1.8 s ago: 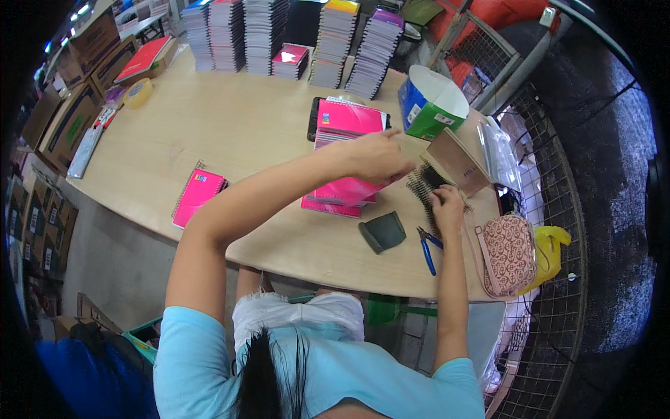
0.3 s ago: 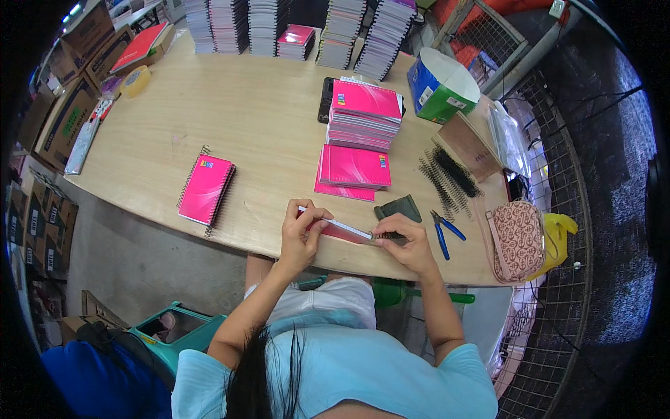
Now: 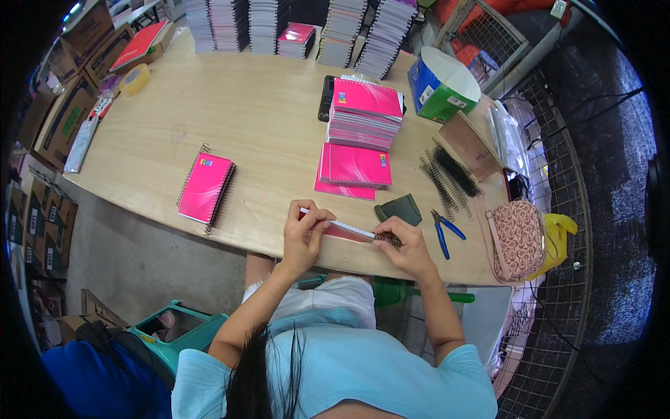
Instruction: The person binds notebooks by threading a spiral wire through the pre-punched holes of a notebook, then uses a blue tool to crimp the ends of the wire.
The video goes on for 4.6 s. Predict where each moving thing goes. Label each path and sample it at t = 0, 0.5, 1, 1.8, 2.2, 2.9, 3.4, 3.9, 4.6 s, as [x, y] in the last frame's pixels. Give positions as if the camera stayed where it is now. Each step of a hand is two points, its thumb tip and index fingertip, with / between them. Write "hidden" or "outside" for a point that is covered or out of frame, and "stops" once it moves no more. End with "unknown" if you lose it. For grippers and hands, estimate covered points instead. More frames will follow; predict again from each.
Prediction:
blue-handled pliers: [443, 229] [443, 229] [443, 229] [443, 229] [443, 229] [443, 229] [443, 229] [441, 227] [376, 221]
dark green rubber pad: [399, 209] [399, 209] [389, 210] [381, 240] [381, 241] [363, 235] [368, 219] stops
small pink notebook: [341, 229] [341, 230] [343, 232] [350, 239] [354, 242] [352, 248] [358, 250] [353, 242] [347, 253]
black spiral wire: [388, 239] [383, 240] [376, 238] [385, 261] [383, 261] [360, 250] [369, 246] [363, 230] [360, 241]
left hand: [325, 221]/[329, 216] [327, 224]/[332, 220] [331, 228]/[333, 221] [359, 244]/[343, 221] [363, 248]/[348, 224] [339, 229]/[336, 208] [340, 235]/[333, 202] [333, 228]/[324, 195] [335, 233]/[324, 195]
right hand: [376, 244]/[375, 231] [367, 242]/[372, 230] [379, 231]/[386, 210] [398, 235]/[379, 230] [395, 232]/[378, 231] [368, 232]/[363, 222] [374, 230]/[372, 208] [436, 240]/[453, 224] [383, 229]/[368, 203]

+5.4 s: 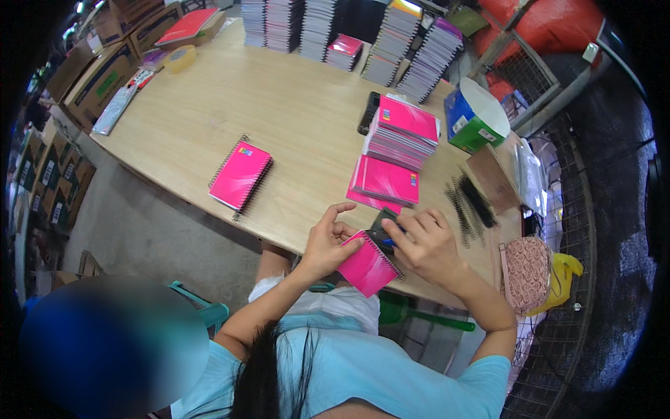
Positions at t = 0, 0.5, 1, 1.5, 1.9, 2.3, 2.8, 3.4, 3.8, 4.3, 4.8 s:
blue-handled pliers: [389, 239] [458, 237] [453, 260] [448, 248] [466, 238] stops
small pink notebook: [367, 265] [252, 182] [243, 173] stops
small pink notebook: [387, 181] [387, 181] [387, 181] [387, 181] [387, 181] [392, 193] [382, 192] [358, 229] stops
black spiral wire: [382, 253] [259, 159] [230, 157] stops
black spiral wire: hidden hidden hidden hidden hidden hidden hidden [409, 235] [406, 240] [397, 239] [400, 246]
left hand: [361, 241]/[355, 206] [216, 147]/[217, 130] [211, 180]/[208, 175] [247, 203]/[242, 179] [362, 200]/[377, 179] [406, 197]/[412, 201] [364, 179]/[396, 167] [349, 222]/[348, 213] [349, 224]/[349, 215] [351, 227]/[352, 218] [352, 228]/[354, 221]
right hand: [398, 242]/[392, 224] [448, 245]/[454, 226] [447, 263]/[455, 254] [445, 253]/[457, 240] [392, 258]/[403, 231] [437, 237]/[444, 226] [475, 211]/[475, 203] [405, 235]/[401, 223] [400, 239]/[396, 229] [391, 245]/[394, 229] [383, 245]/[385, 232]

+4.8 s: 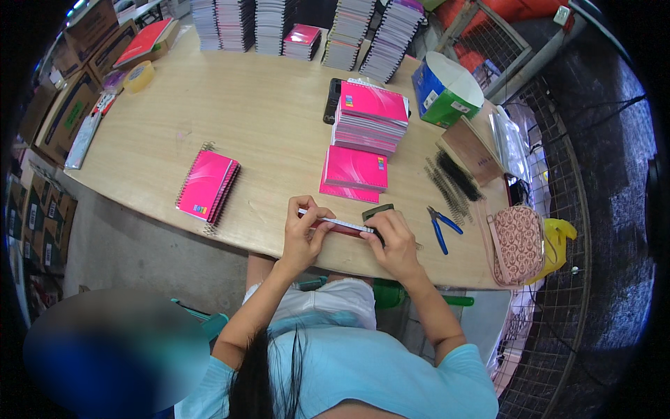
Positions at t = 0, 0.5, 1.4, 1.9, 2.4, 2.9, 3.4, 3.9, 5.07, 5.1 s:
blue-handled pliers: [440, 224] [440, 224] [440, 224] [440, 224] [440, 224] [440, 224] [420, 225] [377, 210] [430, 230] [430, 233]
dark green rubber pad: [377, 216] [396, 216] [384, 242] [380, 220] [373, 226] [397, 219] stops
small pink notebook: [340, 225] [336, 232] [351, 241] [352, 240] [360, 246] [356, 250] [356, 245] [346, 253] [210, 196] [210, 196]
black spiral wire: [381, 235] [389, 249] [377, 258] [376, 245] [378, 250] [371, 242] [370, 232] [362, 238] hidden hidden
left hand: [329, 224]/[329, 216] [340, 237]/[325, 217] [356, 244]/[342, 223] [344, 233]/[336, 213] [337, 231]/[333, 210] [339, 235]/[330, 201] [339, 227]/[325, 193] [334, 229]/[320, 195] [236, 162]/[239, 160] [237, 162]/[239, 159]
right hand: [363, 237]/[363, 222] [405, 243]/[389, 225] [388, 246]/[373, 231] [381, 233]/[373, 221] [372, 232]/[362, 220] [402, 231]/[409, 208] [412, 224]/[422, 204] [368, 220]/[360, 208] [420, 233]/[431, 217] [409, 237]/[418, 219]

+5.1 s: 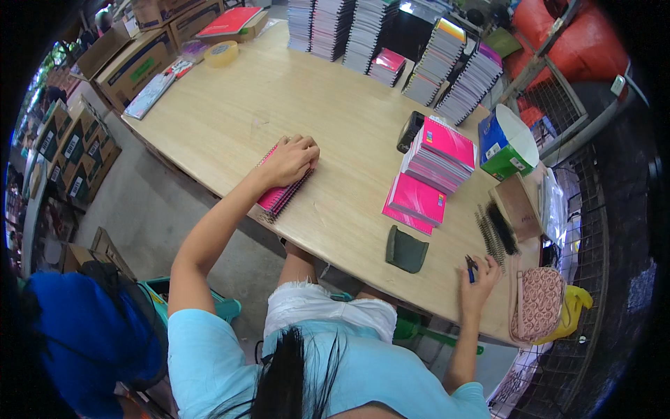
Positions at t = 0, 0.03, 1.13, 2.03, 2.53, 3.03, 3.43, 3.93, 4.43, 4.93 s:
small pink notebook: [418, 198] [418, 198] [415, 208] [388, 249] [390, 248] [392, 248] [392, 249] [393, 253] stops
black spiral wire: hidden hidden hidden [430, 256] [433, 257] [432, 263] [429, 261] [441, 276] [429, 271] [427, 268]
left hand: [309, 163]/[311, 162] [309, 163]/[312, 161] [431, 214]/[438, 220] [376, 243]/[380, 234] [381, 240]/[382, 233] [382, 241]/[383, 233] [382, 241]/[383, 234] [383, 247]/[384, 240] [396, 257]/[388, 240] [396, 258]/[388, 243]
right hand: [457, 271]/[470, 259] [447, 273]/[459, 258] [481, 239]/[486, 234] [430, 259]/[428, 247] [430, 259]/[429, 250] [427, 266]/[426, 256] [421, 267]/[425, 256] [414, 269]/[423, 258] stops

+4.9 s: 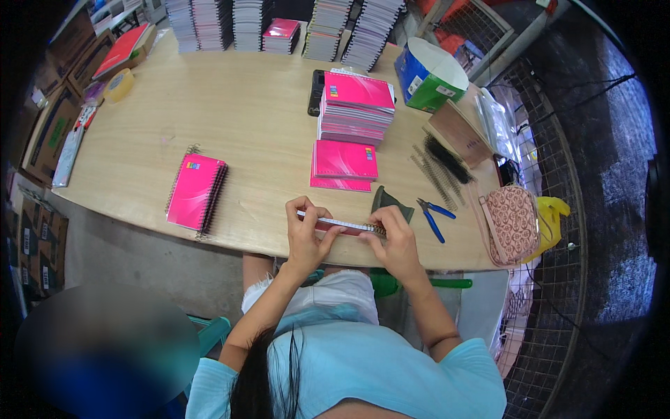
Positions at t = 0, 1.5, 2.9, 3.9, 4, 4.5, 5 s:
blue-handled pliers: [431, 215] [431, 215] [431, 215] [442, 209] [430, 209] [370, 219] [383, 210]
dark green rubber pad: [389, 203] [398, 231] [368, 229] [365, 218] stops
small pink notebook: [339, 226] [345, 231] [356, 241] [357, 242] [355, 243] [351, 250] [349, 258]
black spiral wire: [377, 229] [387, 255] [365, 243] [377, 232] [373, 234] [355, 227] [365, 244]
left hand: [342, 228]/[327, 216] [360, 245]/[341, 222] [344, 225]/[338, 207] [346, 223]/[334, 184] [345, 224]/[333, 186] [344, 229]/[330, 189] [340, 231]/[326, 189]
right hand: [365, 233]/[371, 221] [400, 239]/[382, 229] [377, 226]/[363, 221] [433, 216]/[443, 200] [423, 213]/[431, 195] [354, 235]/[361, 207] [378, 218]/[367, 198]

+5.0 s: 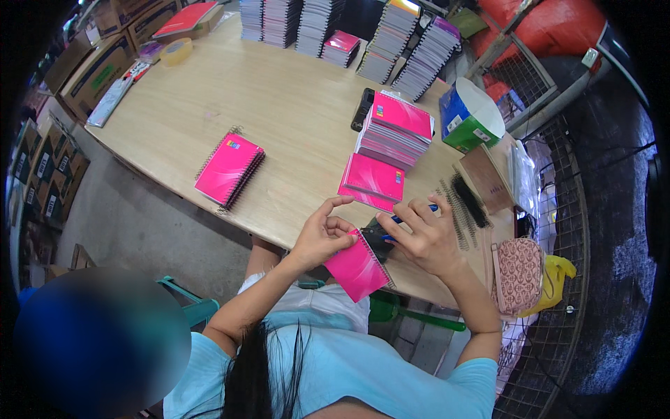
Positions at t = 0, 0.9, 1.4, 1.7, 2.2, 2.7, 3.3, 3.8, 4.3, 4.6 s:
blue-handled pliers: [400, 225] [435, 251] [447, 251] stops
dark green rubber pad: [377, 237] [377, 237] [377, 237] [387, 232] [415, 222] stops
small pink notebook: [356, 268] [220, 171] [227, 166] stops
small pink notebook: [375, 178] [375, 178] [375, 178] [375, 178] [372, 191] [380, 196] [356, 228] stops
black spiral wire: [375, 258] [208, 154] [214, 149] stops
left hand: [354, 241]/[350, 199] [193, 177]/[188, 162] [231, 205]/[219, 170] [301, 209]/[302, 161] [383, 197]/[397, 200] [376, 180]/[405, 167] [346, 223]/[347, 214] stops
right hand: [393, 237]/[387, 214] [429, 255]/[443, 241] [388, 265]/[405, 232] [388, 261]/[395, 241] [449, 216]/[456, 209] [468, 225]/[470, 210] [397, 235]/[394, 226] [392, 243]/[391, 233] [389, 245]/[390, 233] [379, 246]/[384, 232]

